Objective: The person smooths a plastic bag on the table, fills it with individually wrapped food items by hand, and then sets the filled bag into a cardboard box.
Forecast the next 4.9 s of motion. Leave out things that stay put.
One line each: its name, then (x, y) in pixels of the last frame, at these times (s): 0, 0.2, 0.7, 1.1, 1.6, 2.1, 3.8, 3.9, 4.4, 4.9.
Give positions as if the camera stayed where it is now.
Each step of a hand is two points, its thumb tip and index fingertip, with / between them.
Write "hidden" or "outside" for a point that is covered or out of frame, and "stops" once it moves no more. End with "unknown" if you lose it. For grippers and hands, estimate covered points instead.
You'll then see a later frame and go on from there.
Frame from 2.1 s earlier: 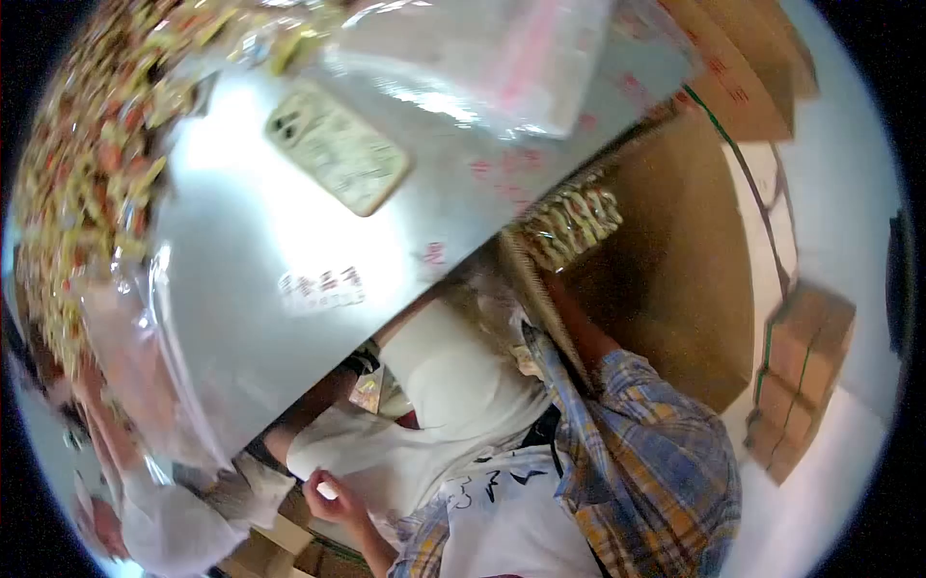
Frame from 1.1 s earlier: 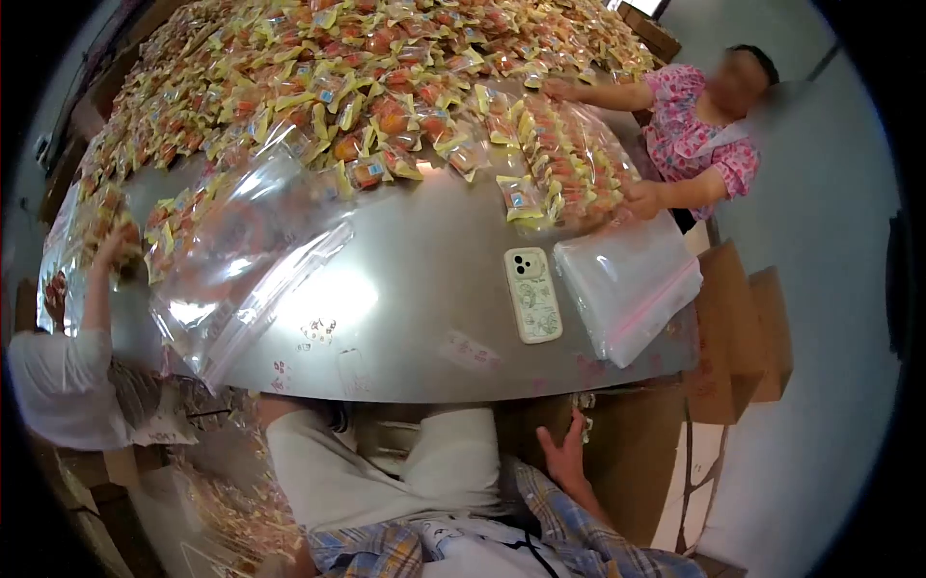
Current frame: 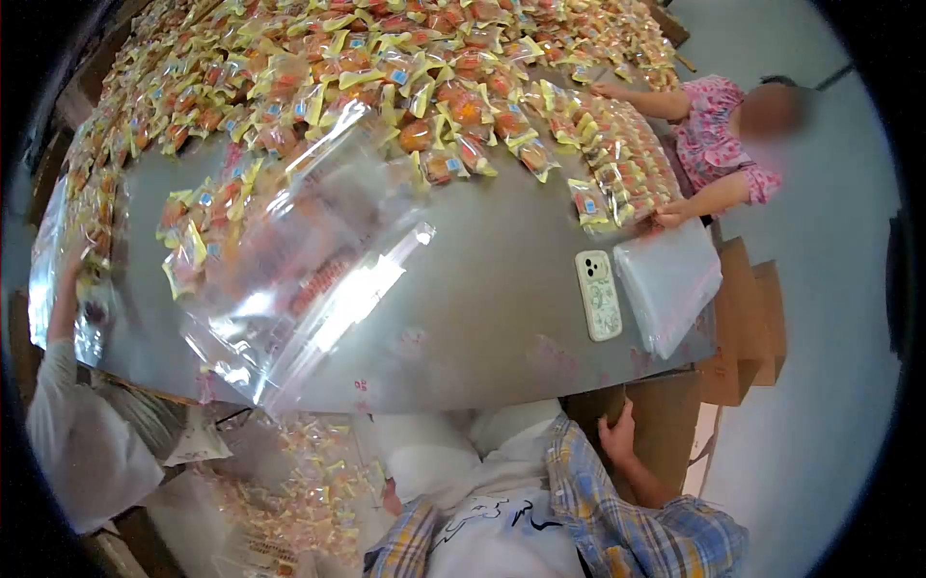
clear printed plastic bag: (311, 267) (311, 267) (311, 267) (311, 267) (311, 267) (314, 259) (434, 347) (437, 378) (439, 451) (425, 418)
left hand: (390, 476)/(398, 474) (394, 471)/(402, 469) (339, 466)/(339, 462) (412, 401)/(388, 382) (392, 384)/(373, 371) (357, 399)/(335, 390) (363, 381)/(356, 369) (351, 405)/(351, 395) (307, 490)/(335, 454) (317, 426)/(306, 408)
right hand: (603, 417)/(623, 393) (602, 417)/(626, 392) (565, 355)/(571, 334) (444, 187)/(455, 147) (463, 181)/(475, 156) (425, 215)/(408, 186) (589, 348)/(593, 320) (613, 336)/(618, 310) (618, 364)/(618, 351) (501, 408)/(505, 372)

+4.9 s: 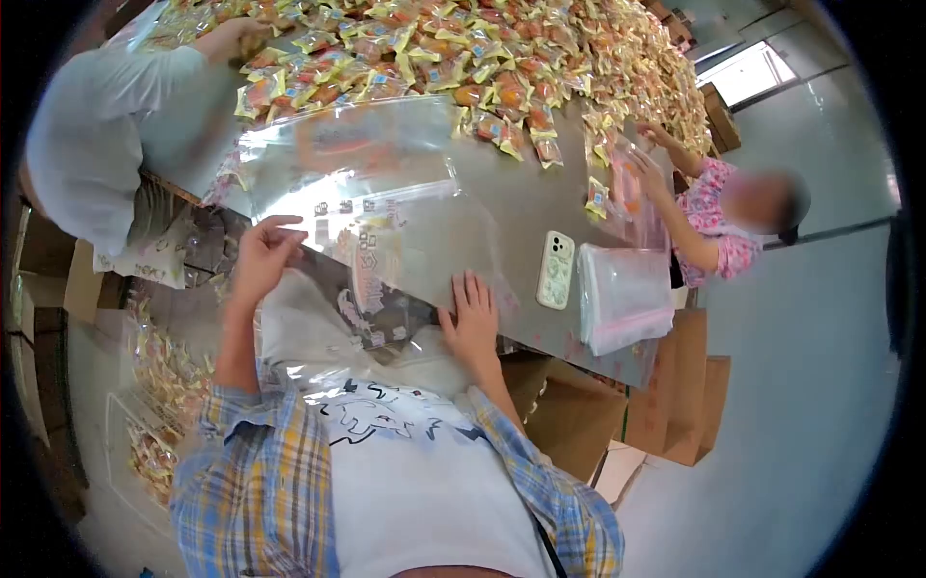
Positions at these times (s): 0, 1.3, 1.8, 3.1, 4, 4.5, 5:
clear printed plastic bag: (379, 289) (372, 239) (396, 234) (354, 187) (361, 216) (371, 212) (408, 176)
left hand: (301, 236)/(300, 222) (327, 233)/(331, 222) (397, 259)/(416, 242) (328, 246)/(334, 232) (343, 251)/(361, 246) (374, 364)/(386, 325) (404, 209)/(420, 169)
right hand: (443, 310)/(459, 280) (453, 294)/(477, 269) (440, 270)/(445, 235) (394, 283)/(393, 261) (368, 299)/(372, 260) (511, 192)/(498, 160) (600, 220)/(589, 155)

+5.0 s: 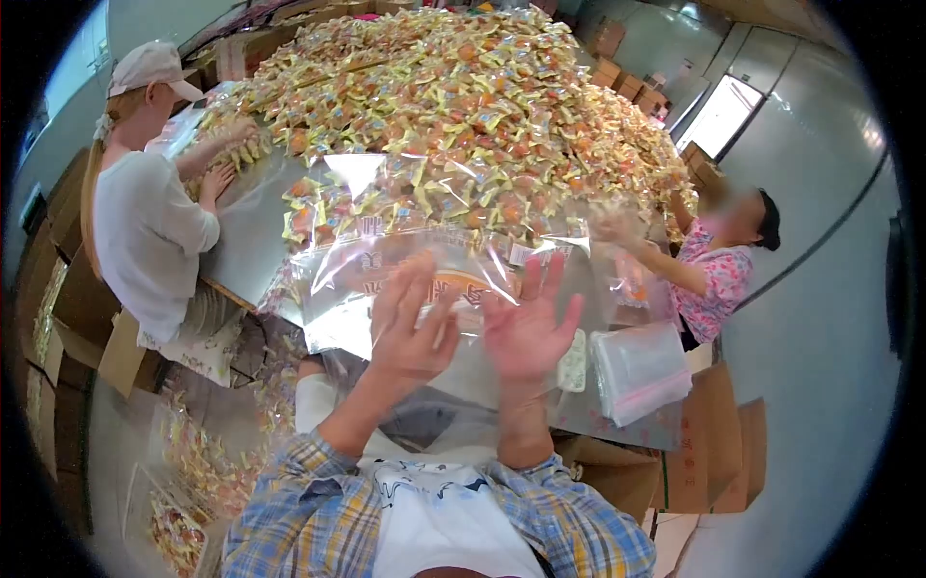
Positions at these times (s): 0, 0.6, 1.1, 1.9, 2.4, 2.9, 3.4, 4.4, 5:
clear printed plastic bag: (441, 289) (498, 273) (507, 286) (499, 293) (484, 308) (464, 358) (476, 340) (503, 299) (500, 306)
left hand: (440, 313)/(451, 282) (481, 258)/(465, 209) (487, 256)/(470, 213) (490, 264)/(486, 221) (460, 290)/(451, 250) (454, 326)/(440, 296) (460, 313)/(451, 283) (498, 264)/(481, 244) (498, 279)/(493, 249)
right hand: (580, 299)/(561, 255) (543, 250)/(572, 222) (557, 266)/(586, 242) (530, 267)/(562, 240) (528, 294)/(560, 273) (506, 337)/(526, 317) (513, 321)/(532, 302) (524, 281)/(539, 268) (527, 278)/(542, 265)

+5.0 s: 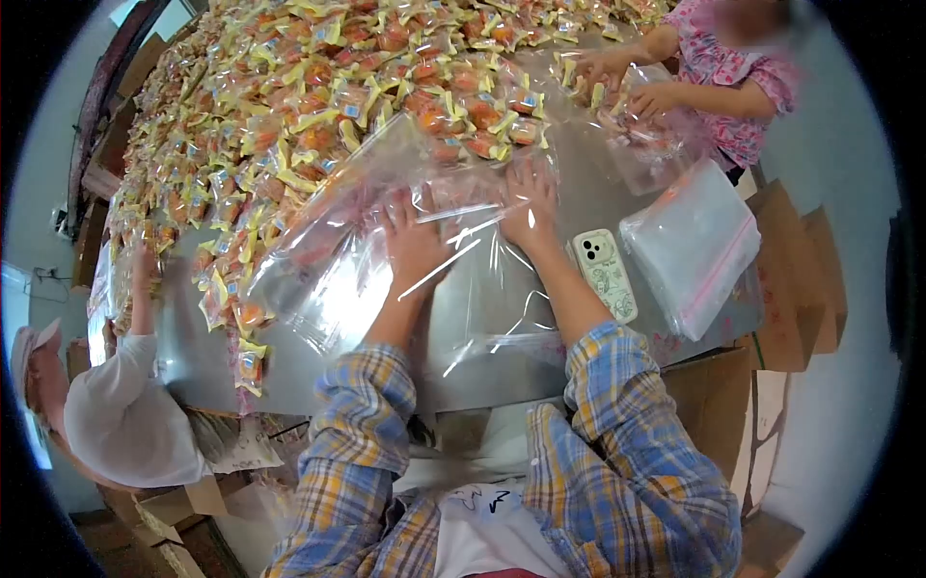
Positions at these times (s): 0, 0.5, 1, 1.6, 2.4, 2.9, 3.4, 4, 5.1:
clear printed plastic bag: (477, 253) (487, 314) (488, 342) (492, 286) (493, 251) (491, 248) (495, 276) (499, 296) (490, 273)
left hand: (453, 223)/(425, 187) (469, 295)/(452, 250) (464, 323)/(431, 280) (470, 265)/(438, 223) (482, 219)/(454, 182) (484, 219)/(456, 182) (493, 247)/(466, 208) (497, 283)/(468, 245) (485, 238)/(464, 209)
right hand: (496, 194)/(508, 164) (516, 265)/(527, 226) (521, 299)/(538, 255) (507, 237)/(525, 196) (495, 195)/(514, 165) (496, 196)/(513, 171) (497, 220)/(504, 197) (498, 260)/(512, 227) (483, 225)/(502, 194)

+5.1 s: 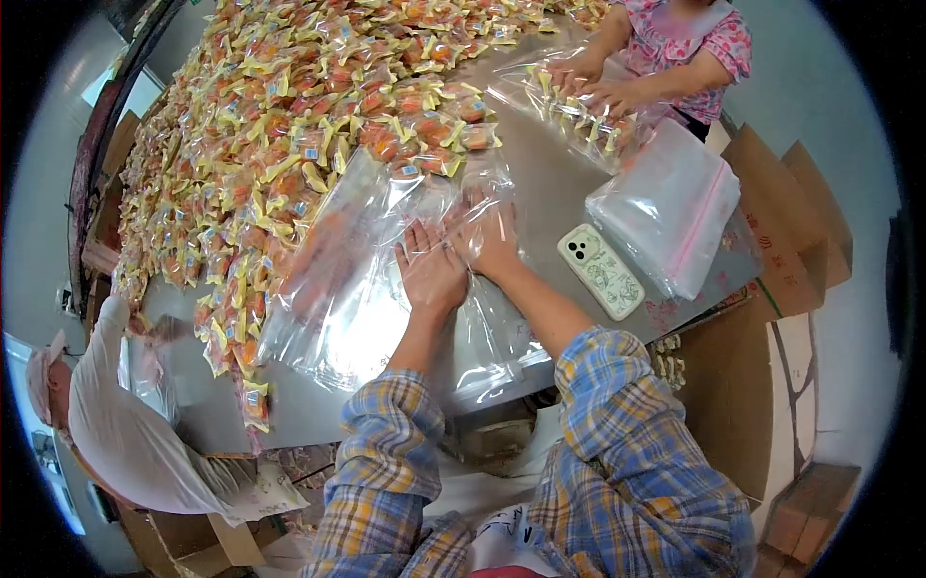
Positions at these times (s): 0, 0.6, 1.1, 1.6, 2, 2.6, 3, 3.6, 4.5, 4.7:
clear printed plastic bag: (466, 277) (460, 264) (459, 261) (474, 292) (483, 326) (486, 358) (491, 371) (490, 384) (478, 349) (477, 341)
left hand: (451, 244)/(429, 222) (447, 229)/(434, 206) (446, 231)/(432, 207) (455, 269)/(432, 244) (466, 309)/(442, 279) (473, 342)/(449, 309) (478, 359)/(454, 323) (479, 378)/(459, 342) (465, 335)/(446, 300) (463, 318)/(446, 285)
right hand: (449, 233)/(463, 200) (448, 215)/(460, 189) (445, 213)/(457, 188) (459, 250)/(468, 215) (472, 285)/(483, 251) (478, 318)/(489, 285) (483, 336)/(494, 304) (485, 351)/(495, 315) (470, 309)/(479, 277) (469, 296)/(479, 264)

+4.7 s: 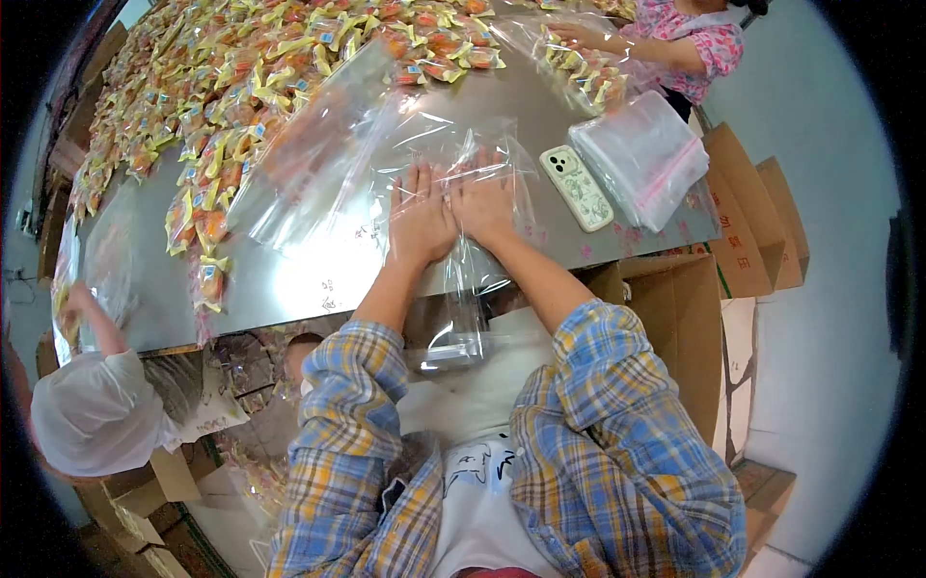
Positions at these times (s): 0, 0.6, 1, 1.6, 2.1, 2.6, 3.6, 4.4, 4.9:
clear printed plastic bag: (454, 228) (459, 189) (460, 177) (460, 145) (461, 151) (464, 191) (459, 196) (452, 190) (445, 189)
left hand: (446, 200)/(434, 168) (449, 154)/(436, 130) (448, 130)/(434, 108) (448, 95)/(435, 80) (447, 99)/(434, 80) (455, 150)/(435, 126) (429, 165)/(399, 136) (421, 166)/(400, 131) (414, 150)/(388, 122)
right hand: (454, 183)/(466, 159) (453, 145)/(465, 126) (452, 120)/(466, 105) (448, 92)/(461, 87) (446, 96)/(454, 76) (454, 140)/(459, 122) (481, 144)/(491, 114) (474, 136)/(488, 106) (472, 133)/(489, 104)

